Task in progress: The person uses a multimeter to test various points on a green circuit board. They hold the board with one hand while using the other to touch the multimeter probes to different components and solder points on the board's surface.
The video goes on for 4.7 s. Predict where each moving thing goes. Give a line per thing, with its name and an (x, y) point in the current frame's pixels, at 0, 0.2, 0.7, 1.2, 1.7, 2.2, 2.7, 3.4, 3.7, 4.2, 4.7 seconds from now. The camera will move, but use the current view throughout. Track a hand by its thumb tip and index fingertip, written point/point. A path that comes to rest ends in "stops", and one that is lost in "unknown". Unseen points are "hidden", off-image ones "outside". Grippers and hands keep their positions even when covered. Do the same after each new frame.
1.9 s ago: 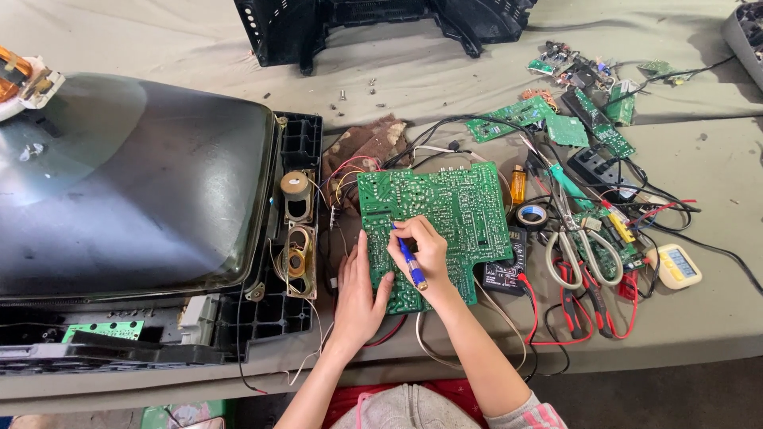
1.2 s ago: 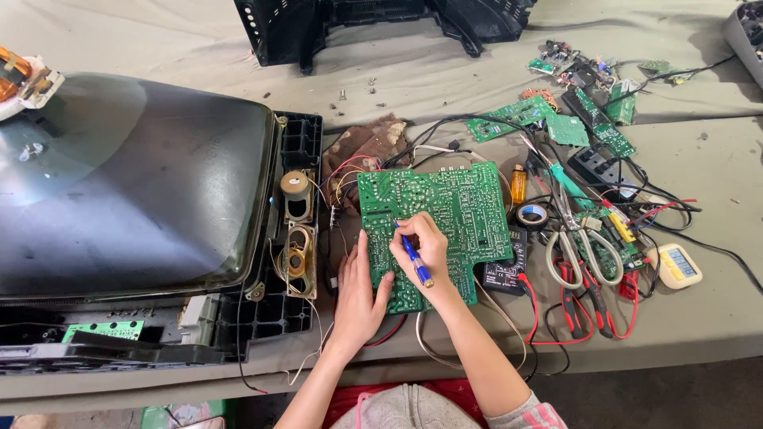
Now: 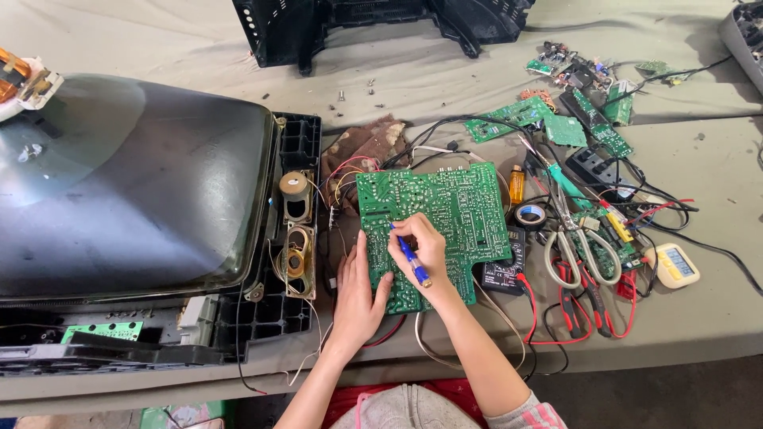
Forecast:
blue pen-shaped tool: (410, 255) (412, 254) (412, 255) (414, 254) (441, 251) (479, 274) (454, 310) (545, 323) (516, 280) (516, 257) (505, 266)
large green circuit board: (432, 232) (432, 232) (432, 232) (432, 232) (432, 232) (432, 232) (432, 232) (432, 234) (430, 234) (418, 231) (413, 229)
left hand: (392, 276)/(359, 234) (393, 276)/(360, 234) (392, 275)/(359, 234) (392, 276)/(359, 234) (389, 276)/(360, 234) (357, 274)/(365, 255) (365, 287)/(379, 284) (433, 314)/(429, 283) (433, 310)/(418, 254) (404, 308)/(368, 238) (403, 304)/(386, 244)
right hand: (394, 233)/(398, 236) (397, 232)/(400, 235) (397, 232)/(400, 234) (398, 231)/(399, 234) (414, 224)/(416, 226) (477, 246)/(469, 243) (452, 292)/(457, 287) (534, 300)/(538, 290) (505, 266)/(508, 258) (502, 236)/(494, 245) (494, 254)/(486, 250)

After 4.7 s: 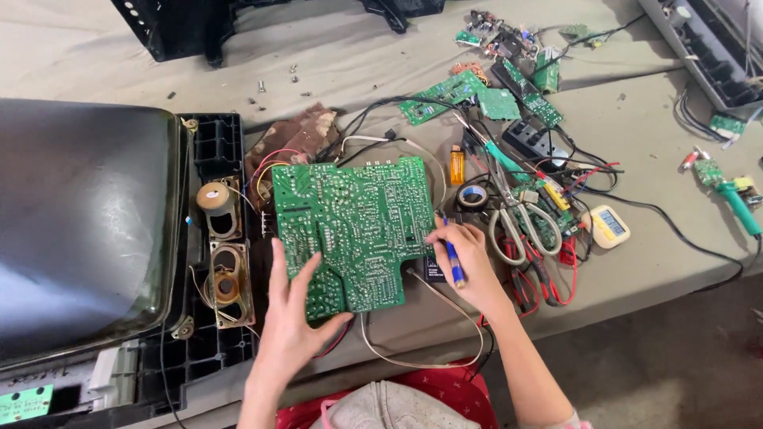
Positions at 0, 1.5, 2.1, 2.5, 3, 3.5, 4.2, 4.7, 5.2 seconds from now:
blue pen-shaped tool: (452, 254) (500, 308) (531, 234) (518, 218) stops
black digital multimeter: (439, 262) (464, 251) (465, 253) (465, 253) (465, 253) (465, 253) (465, 253) (465, 253) (467, 262)
black test probe with lead: hidden hidden hidden hidden hidden (498, 361) (508, 361) (472, 368) (428, 378)
left hand: (348, 316)/(320, 256) (375, 313)/(326, 243) (425, 376)/(421, 350) (425, 374)/(438, 358) (430, 382)/(444, 378) (496, 349)/(512, 318) (516, 341)/(531, 331) (523, 400)/(538, 414) (441, 360)/(461, 357)
right hand: (437, 246)/(429, 244) (473, 286)/(489, 279) (543, 237)/(527, 215) (559, 321)/(557, 327) (514, 325)/(508, 344) (503, 358)/(506, 380) (546, 304)/(549, 297) (541, 269)/(554, 275) (549, 296)/(556, 309)

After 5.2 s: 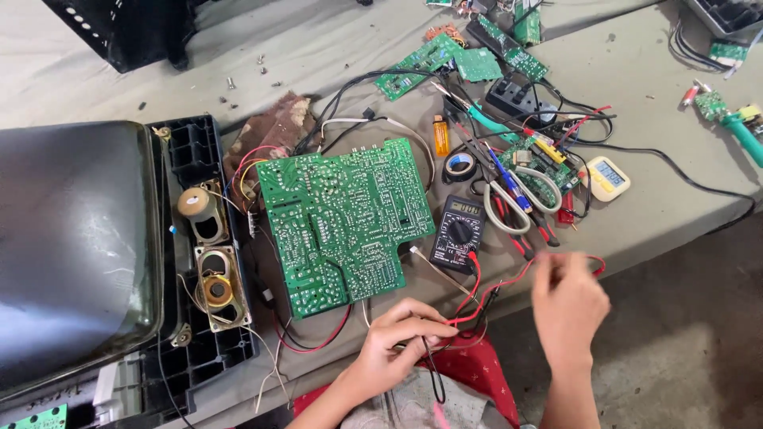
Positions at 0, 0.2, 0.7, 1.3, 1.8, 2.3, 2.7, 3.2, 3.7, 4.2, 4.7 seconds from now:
black digital multimeter: (459, 234) (460, 234) (463, 236) (459, 232) (449, 217) (442, 206) (436, 196) (426, 187) (427, 207) (435, 210) (441, 215)
red test probe with lead: (566, 214) (572, 285) (468, 247) stops
black test probe with lead: (429, 354) (443, 378) (431, 381) (426, 328) (456, 319) (456, 319) (456, 319) (422, 291) (441, 301) stops
left hand: (432, 336)/(452, 330) (447, 365)/(471, 373) (441, 396)/(462, 381) (412, 303)/(424, 290) (426, 264)/(448, 243) (428, 265)/(443, 248) (427, 260)/(442, 237) (414, 267)/(432, 252) (425, 268)/(429, 246) (425, 266)/(433, 242) (431, 267)/(435, 242)
right hand: (546, 257)/(555, 270) (475, 257)/(495, 258) (458, 248)/(462, 211) (452, 227)/(468, 229) (444, 216)/(464, 222) (444, 208)/(462, 225) (452, 207)/(477, 221) (506, 258)/(512, 261) (448, 219)/(466, 228) (444, 217)/(454, 233) (483, 221)/(479, 232)

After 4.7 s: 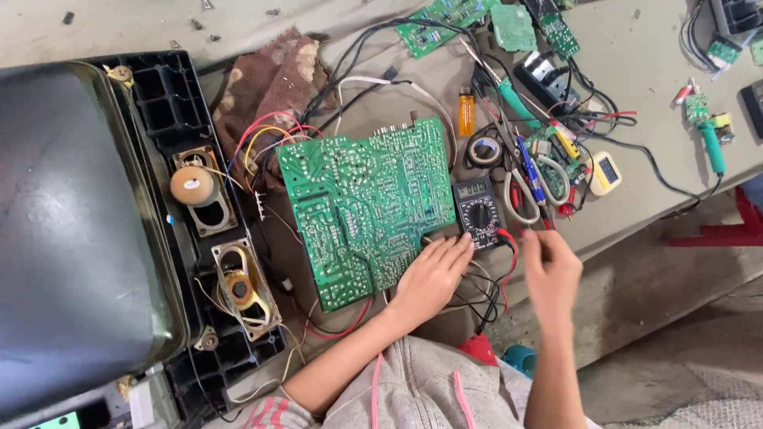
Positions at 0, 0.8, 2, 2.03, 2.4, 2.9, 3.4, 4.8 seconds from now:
red test probe with lead: (504, 290) (504, 290) (504, 290) (504, 290) (504, 290) (504, 290) (501, 294) (487, 302)
black test probe with lead: (486, 307) (464, 277) (446, 308) (449, 307) (445, 320) (355, 330) (346, 316) (436, 259)
left hand: (467, 268)/(474, 244) (466, 276)/(493, 265) (422, 276)/(441, 260) (415, 276)/(429, 257) (439, 318)/(446, 314) (364, 323)/(394, 320) (368, 318)/(359, 354) (463, 266)/(482, 271)
right hand: (530, 236)/(522, 243) (517, 316)/(512, 307) (453, 325)/(458, 324) (456, 322)/(460, 322) (458, 308)/(454, 308) (578, 279)/(557, 273) (502, 318)/(509, 317) (501, 320)/(507, 328)

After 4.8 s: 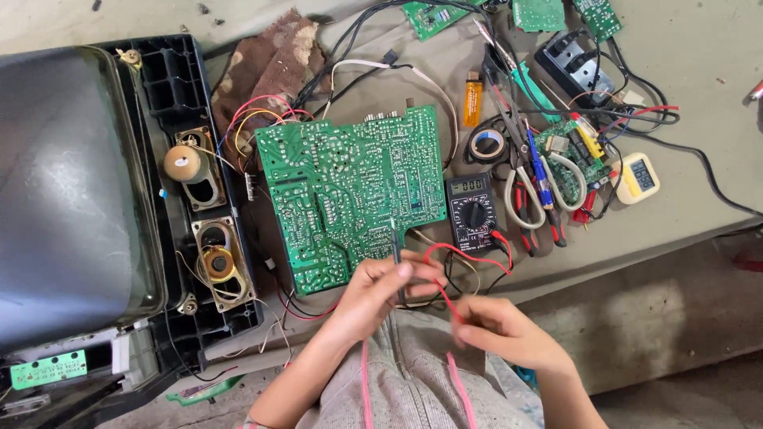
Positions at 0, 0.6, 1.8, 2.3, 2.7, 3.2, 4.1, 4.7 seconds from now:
red test probe with lead: (452, 307) (574, 308) (432, 375) (406, 371) (421, 280) (408, 298) (377, 313) (375, 313)
black test probe with lead: (397, 256) (375, 249) (321, 378) (278, 387) (273, 351) (324, 344) (322, 331) (323, 329)
left hand: (411, 268)/(436, 275) (382, 249)/(408, 253) (315, 398)/(322, 364) (288, 378)/(311, 359) (285, 336)/(300, 312) (343, 325)/(346, 315) (335, 311)/(334, 306) (335, 308)/(335, 305)
right hand: (456, 329)/(463, 338) (576, 314)/(600, 335) (456, 331)/(437, 335) (417, 311)/(395, 344) (436, 265)/(432, 262) (381, 285)/(400, 283) (354, 294)/(369, 301) (354, 295)/(369, 303)

